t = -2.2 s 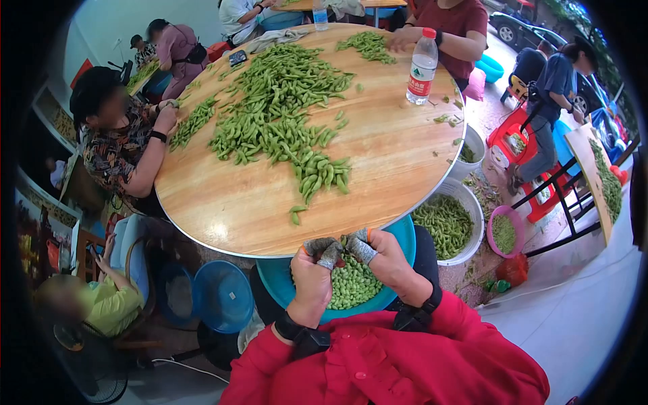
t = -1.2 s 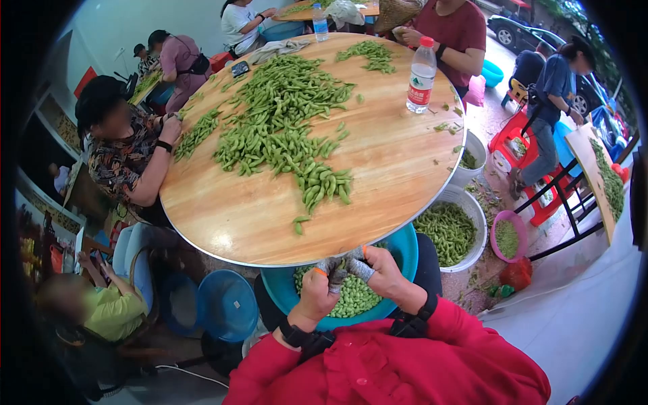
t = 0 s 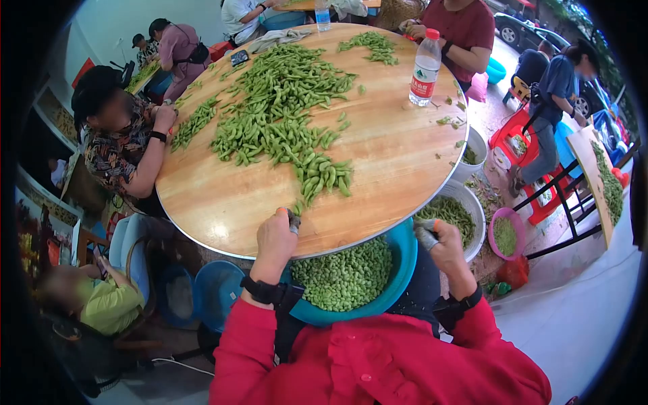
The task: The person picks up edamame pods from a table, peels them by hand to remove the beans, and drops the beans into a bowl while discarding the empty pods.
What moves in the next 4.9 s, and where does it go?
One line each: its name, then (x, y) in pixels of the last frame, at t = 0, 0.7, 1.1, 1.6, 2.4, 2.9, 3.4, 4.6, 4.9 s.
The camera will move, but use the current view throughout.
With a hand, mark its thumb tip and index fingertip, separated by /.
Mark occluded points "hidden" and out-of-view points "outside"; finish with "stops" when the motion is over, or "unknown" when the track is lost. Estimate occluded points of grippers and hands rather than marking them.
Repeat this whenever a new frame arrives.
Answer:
green edamame pod: (295, 215) (293, 212) (318, 223) (308, 211) (318, 240) (329, 245) (337, 249) (339, 260) (332, 267)
left hand: (296, 220)/(286, 220) (293, 217)/(284, 211) (311, 231)/(307, 223) (307, 223)/(304, 212) (323, 249)/(314, 240) (329, 256)/(331, 247) (333, 262)/(331, 247) (332, 259)/(335, 263) (331, 269)/(336, 262)
right hand: (419, 231)/(417, 224) (356, 249)/(354, 244) (327, 236)/(326, 217) (317, 217)/(312, 211) (326, 240)/(324, 232) (335, 244)/(331, 239) (346, 248)/(343, 247) (344, 261)/(341, 259) (343, 272)/(334, 264)

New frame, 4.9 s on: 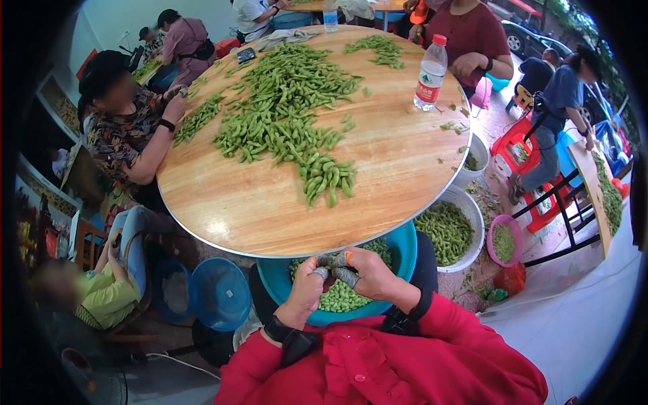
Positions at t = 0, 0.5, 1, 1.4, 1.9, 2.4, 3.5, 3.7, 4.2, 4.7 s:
green edamame pod: (333, 196) (333, 196) (333, 197) (338, 217) (350, 242) (353, 250) (348, 252) (349, 252) (349, 259) (343, 259)
left hand: (331, 269)/(336, 262) (325, 213)/(316, 205) (328, 209)/(320, 207) (336, 220)/(332, 215) (350, 249)/(353, 243) (351, 258)/(352, 259) (334, 269)/(336, 257) (336, 270)/(337, 260) (334, 275)/(336, 270) (334, 260)/(339, 263)
right hand: (343, 272)/(335, 264) (452, 236)/(452, 229) (373, 234)/(372, 219) (373, 237)/(371, 224) (364, 241)/(359, 236) (359, 249)/(352, 245) (355, 252)/(350, 251) (356, 255)/(349, 254) (352, 257)/(350, 260) (350, 267)/(347, 261)

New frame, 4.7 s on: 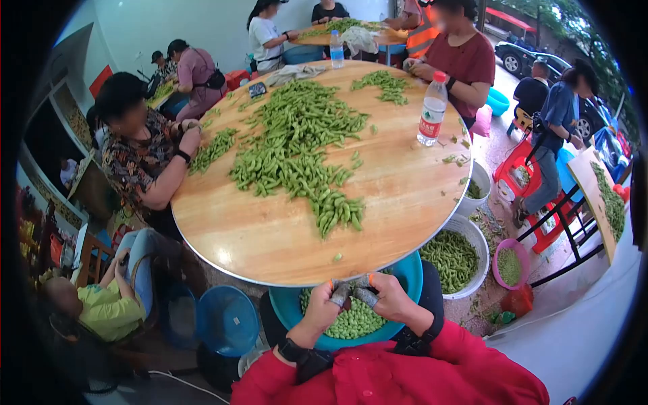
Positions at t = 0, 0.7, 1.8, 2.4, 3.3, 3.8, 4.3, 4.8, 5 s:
long green edamame pod: hidden hidden (351, 275) (349, 282) (351, 282) (353, 285) (353, 284) (349, 287) (348, 289)
left hand: (345, 287)/(350, 291) (359, 243)/(350, 241) (346, 278)/(349, 283) (346, 293)/(349, 293) (348, 291)/(350, 283) (341, 285)/(352, 289) (350, 295)/(353, 290) (339, 297)/(349, 287) (356, 298)/(347, 288)
right hand: (360, 294)/(358, 288) (456, 269)/(458, 264) (360, 272)/(360, 279) (356, 283)/(354, 287) (358, 286)/(352, 287) (363, 290)/(354, 287) (358, 292)/(352, 289) (359, 289)/(353, 284) (355, 296)/(351, 289)

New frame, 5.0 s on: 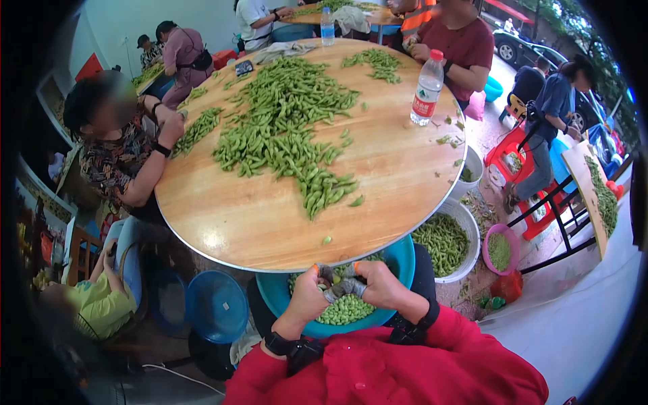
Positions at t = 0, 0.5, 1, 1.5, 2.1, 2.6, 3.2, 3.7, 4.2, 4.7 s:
long green edamame pod: (339, 275) (338, 288) (462, 244) hidden hidden hidden hidden hidden hidden hidden
short green edamame pod: (356, 201) (356, 201) (356, 201) (360, 203) (360, 261) (362, 268) (356, 270) (351, 277) hidden hidden
left hand: (347, 285)/(338, 274) (333, 287)/(338, 283) (340, 264)/(334, 256) (361, 207)/(354, 199) (354, 265)/(354, 261) (357, 274)/(357, 271) (358, 277)/(353, 269) (344, 285)/(350, 280) (346, 297)/(356, 287) (341, 199)/(335, 193)
right hand: (346, 283)/(342, 276) (351, 290)/(349, 286) (460, 248)/(460, 243) (423, 247)/(421, 241) (371, 261)/(365, 263) (372, 269)/(362, 269) (363, 272)/(355, 268) (356, 286)/(358, 280) (381, 278)/(379, 275) (427, 251)/(425, 244)

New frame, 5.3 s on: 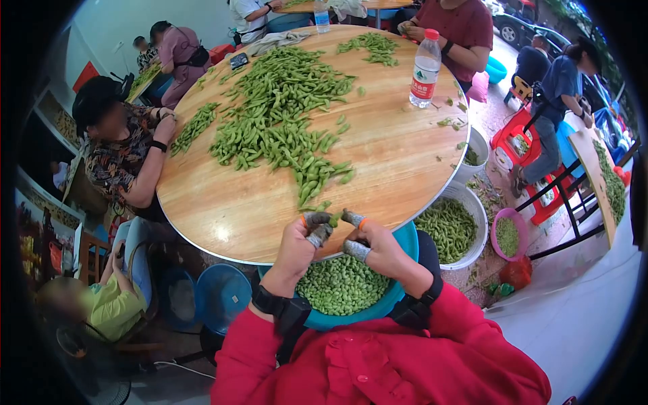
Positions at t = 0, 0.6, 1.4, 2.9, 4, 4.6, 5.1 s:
green edamame pod: (334, 220) (340, 216) (345, 247) (351, 259) (357, 258) stops
left hand: (328, 228)/(328, 219) (302, 220)/(314, 222) (345, 258)/(348, 251) (343, 262)/(353, 266) (350, 264)/(361, 267) (351, 266)/(360, 270) (348, 260)/(355, 275)
right hand: (348, 242)/(344, 235) (361, 221)/(353, 212) (359, 245)/(356, 243) (364, 256)/(357, 261) (370, 256)/(361, 260) (371, 258)/(360, 257) (365, 258)/(356, 258)

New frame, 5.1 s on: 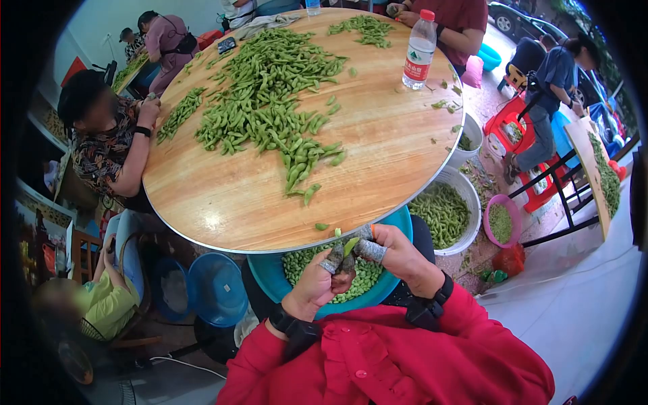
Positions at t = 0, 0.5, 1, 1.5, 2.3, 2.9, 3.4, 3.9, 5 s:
green edamame pod: (350, 246) (342, 246) (340, 250) (335, 249) (333, 249) (337, 262) (449, 205) hidden hidden
small green edamame pod: (322, 226) (322, 226) (322, 226) (322, 226) (322, 226) (322, 226) (322, 226) (319, 223) (337, 245)
left hand: (340, 247)/(347, 263) (341, 254)/(344, 243) (338, 256)/(343, 252) (331, 262)/(337, 257) (330, 258)/(327, 253) (332, 270)/(339, 246) (341, 258)/(341, 245) (318, 229)/(315, 221) (343, 254)/(337, 249)
right hand: (357, 244)/(349, 245) (351, 249)/(343, 246) (347, 251)/(340, 246) (347, 256)/(343, 250) (345, 262)/(342, 253) (342, 268)/(338, 257) (451, 213)/(448, 206) (391, 238)/(386, 232) (346, 247)/(339, 245)

